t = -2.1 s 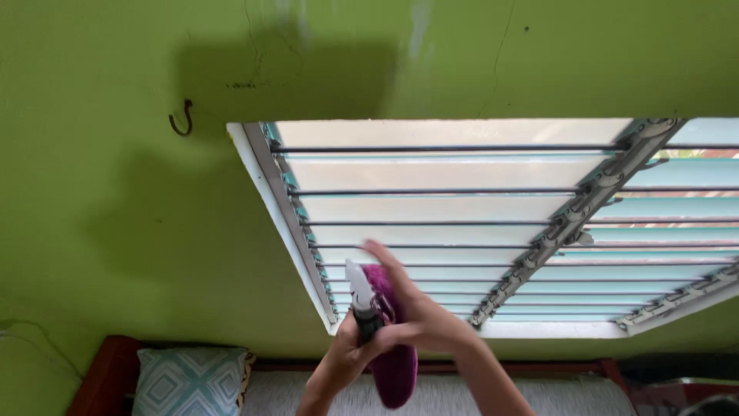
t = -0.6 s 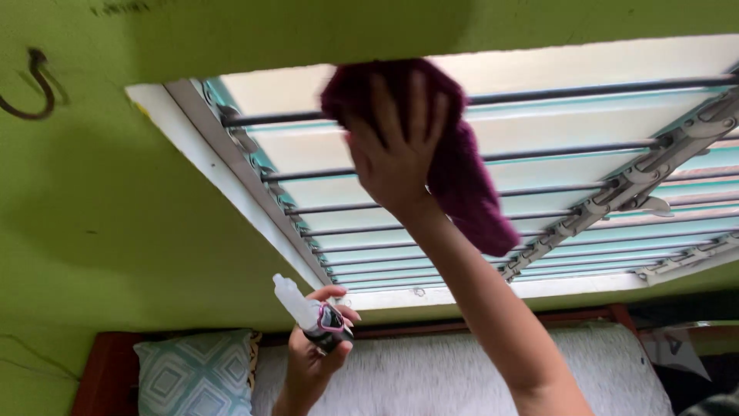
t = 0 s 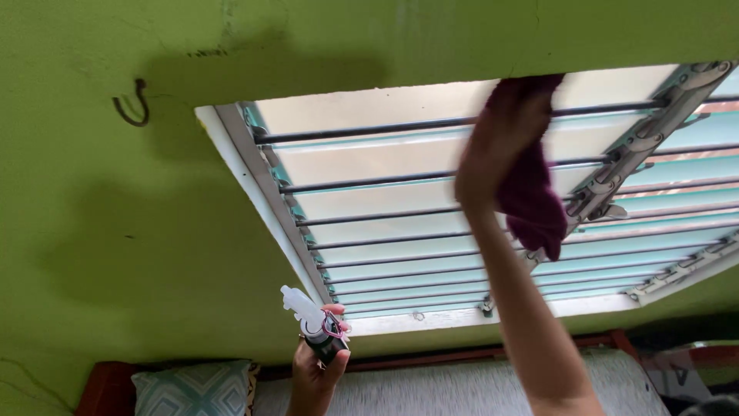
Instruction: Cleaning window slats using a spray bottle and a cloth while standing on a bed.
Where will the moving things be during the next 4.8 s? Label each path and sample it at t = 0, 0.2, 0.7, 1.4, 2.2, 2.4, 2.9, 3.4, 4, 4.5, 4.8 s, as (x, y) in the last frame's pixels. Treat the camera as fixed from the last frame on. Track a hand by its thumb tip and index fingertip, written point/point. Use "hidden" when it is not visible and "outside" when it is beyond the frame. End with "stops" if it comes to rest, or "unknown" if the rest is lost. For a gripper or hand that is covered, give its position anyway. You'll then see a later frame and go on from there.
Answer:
green spray bottle with white trigger: (316, 327) (314, 332) (317, 363) (308, 357) (312, 330) (301, 330) (293, 339) (297, 355) (293, 364) (282, 375) (279, 375)
purple cloth: (529, 168) (378, 151) (561, 150) (543, 174) (434, 184) (459, 160) (451, 201) (403, 203) (505, 183) (341, 211) (344, 213)
left hand: (347, 353)/(344, 336) (344, 354)/(344, 337) (347, 386)/(345, 366) (341, 368)/(329, 345) (340, 339)/(326, 315) (331, 342)/(321, 327) (326, 348)/(320, 334) (332, 364)/(323, 342) (327, 373)/(319, 356) (315, 378)/(301, 348) (315, 377)/(297, 349)
right hand: (488, 118)/(538, 102) (318, 164)/(309, 135) (578, 103)/(632, 84) (587, 119)/(632, 106) (425, 153)/(429, 130) (457, 147)/(495, 124) (485, 175)/(483, 158) (350, 191)/(340, 170) (480, 166)/(517, 149) (319, 219)/(304, 207) (330, 211)/(315, 195)

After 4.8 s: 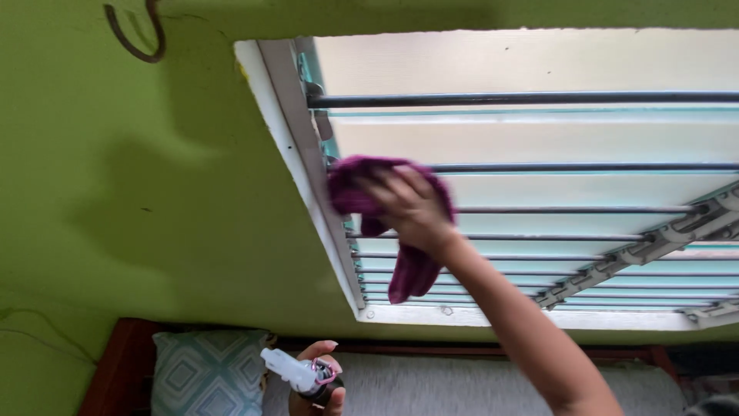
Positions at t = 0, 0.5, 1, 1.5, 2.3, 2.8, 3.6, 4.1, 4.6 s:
green spray bottle with white trigger: (307, 378) (298, 388) (303, 369) (322, 356) (302, 367) (325, 351) (342, 342) (326, 346) (318, 351)
purple cloth: (395, 214) (406, 209) (363, 261) (460, 200) (440, 225) (556, 211) (734, 227) (559, 250) (571, 246)
left hand: (345, 386)/(327, 351) (337, 391)/(317, 352) (346, 374)/(333, 345) (357, 359)/(316, 320) (354, 370)/(345, 339) (374, 371)/(368, 342) (387, 368)/(383, 343) (374, 368)/(373, 347) (353, 359)/(350, 347)
right hand: (379, 209)/(365, 190) (340, 196)/(331, 181) (356, 251)/(348, 238) (333, 191)/(306, 180) (374, 206)/(353, 188) (565, 201)/(568, 189) (700, 226)/(705, 203) (569, 231)/(573, 214) (603, 209)/(649, 204)

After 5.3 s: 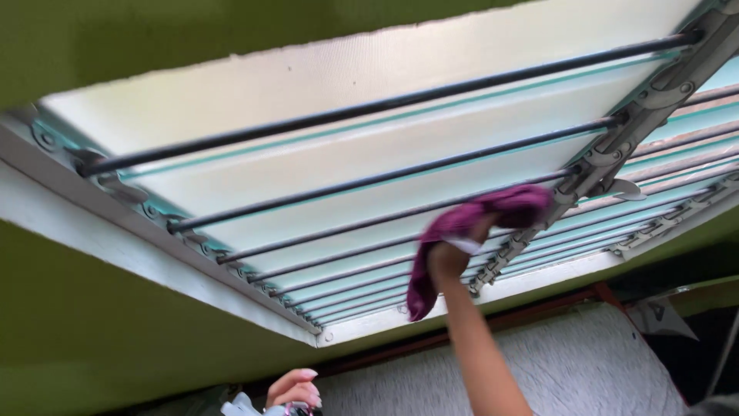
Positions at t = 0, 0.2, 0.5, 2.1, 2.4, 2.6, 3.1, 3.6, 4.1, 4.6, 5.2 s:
green spray bottle with white trigger: (263, 409) (264, 415) outside hidden hidden hidden (279, 391) (251, 332) (271, 322) (272, 316) (268, 325)
purple cloth: (462, 231) (470, 223) (471, 223) (461, 241) (382, 271) (436, 258) (480, 244) (453, 248) (491, 257) (443, 275) (481, 250)
left hand: (306, 392)/(307, 383) (310, 400)/(309, 394) (308, 407)/(304, 397) unknown
right hand: (420, 231)/(441, 210) (445, 224)/(474, 206) (502, 192)/(520, 182) (457, 219)/(464, 206) (360, 264)/(388, 246) (464, 232)/(467, 231) (494, 221)/(519, 216) (490, 214)/(510, 202) (500, 237)/(526, 227) (450, 245)/(471, 232) (469, 223)/(496, 215)

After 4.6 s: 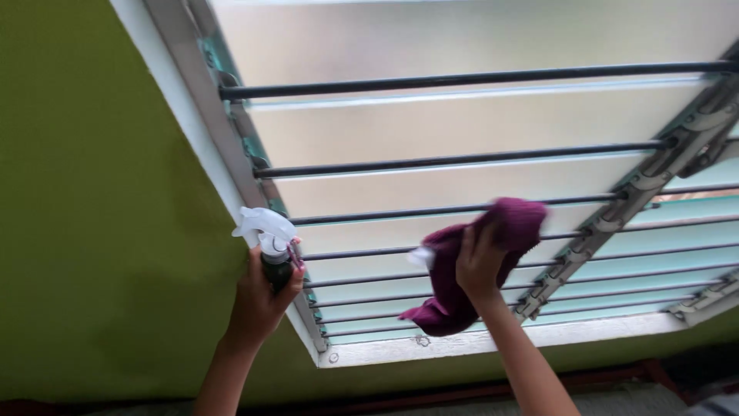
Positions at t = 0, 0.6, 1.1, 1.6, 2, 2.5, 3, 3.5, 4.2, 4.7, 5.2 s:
green spray bottle with white trigger: (274, 248) (267, 255) (269, 242) (270, 227) (333, 224) (340, 232) (322, 258) (286, 296) (275, 314) (319, 292) (356, 273)
purple cloth: (476, 263) (522, 246) (534, 233) (535, 220) (504, 225) (532, 253) (479, 222) (388, 233) (354, 306) (471, 273) outside
frosted glass louvre slats: (445, 168) (445, 168) (445, 168) (445, 168) (445, 168) (445, 168) (445, 168) (445, 168) (445, 168) (445, 168) (435, 211)
left hand: (303, 270)/(281, 240) (305, 280)/(287, 255) (307, 262)/(293, 239) (308, 247)/(285, 228) (361, 242)/(334, 229) (366, 250)/(343, 239) (349, 276)/(323, 265) (321, 313)/(302, 300) (310, 328)/(290, 306) (348, 314)/(328, 297) (382, 296)/(361, 279)
right hand: (487, 231)/(517, 211) (509, 214)/(545, 202) (498, 215)/(516, 190) (529, 184)/(552, 165) (494, 199)/(504, 183) (539, 209)/(572, 193) (452, 213)/(462, 207) (334, 237)/(338, 225) (334, 299)/(317, 284) (494, 247)/(488, 245) outside/(735, 185)

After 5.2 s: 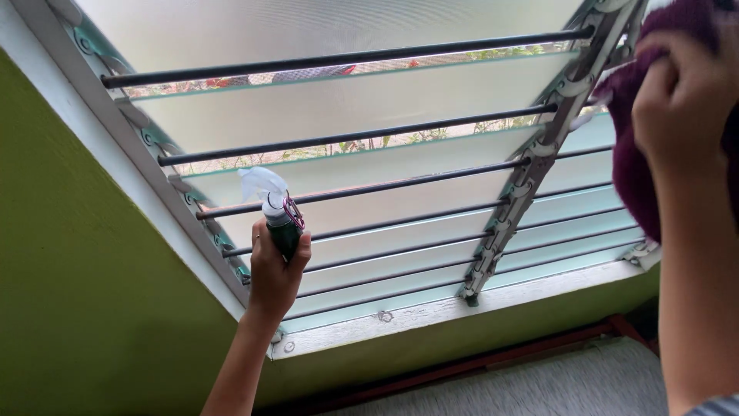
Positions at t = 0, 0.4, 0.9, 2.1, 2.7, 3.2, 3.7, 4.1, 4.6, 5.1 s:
green spray bottle with white trigger: (278, 215) (265, 211) (245, 220) (256, 231) (323, 314) (304, 267) (284, 215) (266, 169) (186, 85) (210, 72)
purple cloth: (670, 121) (577, 200) (458, 191) (307, 240) (512, 181) (414, 127) (354, 144) (484, 83) (456, 13) (297, 19)
frosted glass louvre slats: (364, 144) (297, 91) stops
left hand: (309, 237)/(286, 223) (302, 229)/(271, 212) (285, 236)/(242, 208) (291, 244)/(250, 219) (340, 334)/(322, 312) unknown
right hand: (680, 60)/(649, 59) (563, 171)/(611, 158) (341, 192)/(350, 149) (276, 239)/(272, 220) (500, 162)/(507, 140) (403, 83)/(392, 53) (297, 112)/(277, 88) (443, 8)/outside (291, 15)/outside outside

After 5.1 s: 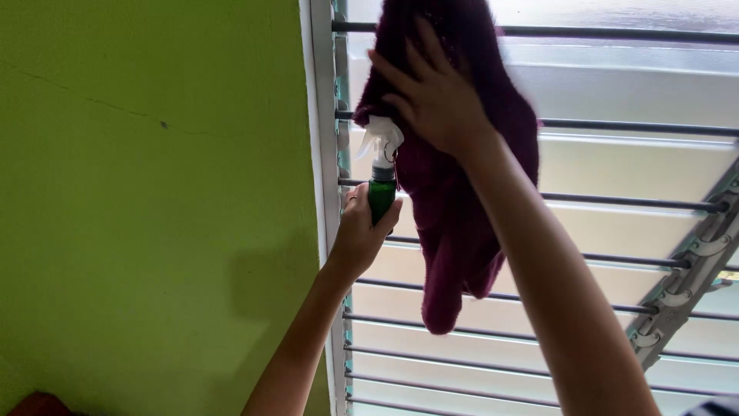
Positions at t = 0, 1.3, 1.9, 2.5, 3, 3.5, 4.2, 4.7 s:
green spray bottle with white trigger: (382, 173) (400, 280) (381, 317) (371, 341) (365, 348) (372, 346) (375, 354) (387, 364)
purple cloth: (456, 156) (514, 323) (507, 372) (555, 397) (390, 383) outside outside outside
frosted glass louvre slats: (554, 185) (554, 185) (554, 185) (554, 185) (554, 185) (554, 185) (554, 185) (463, 354)
left hand: (398, 205)/(380, 203) (417, 305)/(396, 284) (397, 344)/(380, 318) (387, 371)/(370, 345) (385, 375)/(364, 348) (393, 377)/(374, 351) (397, 386)/(378, 362) (397, 396)/(385, 368)
right hand: (393, 96)/(385, 47) (480, 309)/(484, 310) (480, 332)/(499, 321) (520, 381)/(519, 371) (355, 365)/(360, 345) outside/(609, 414) outside outside

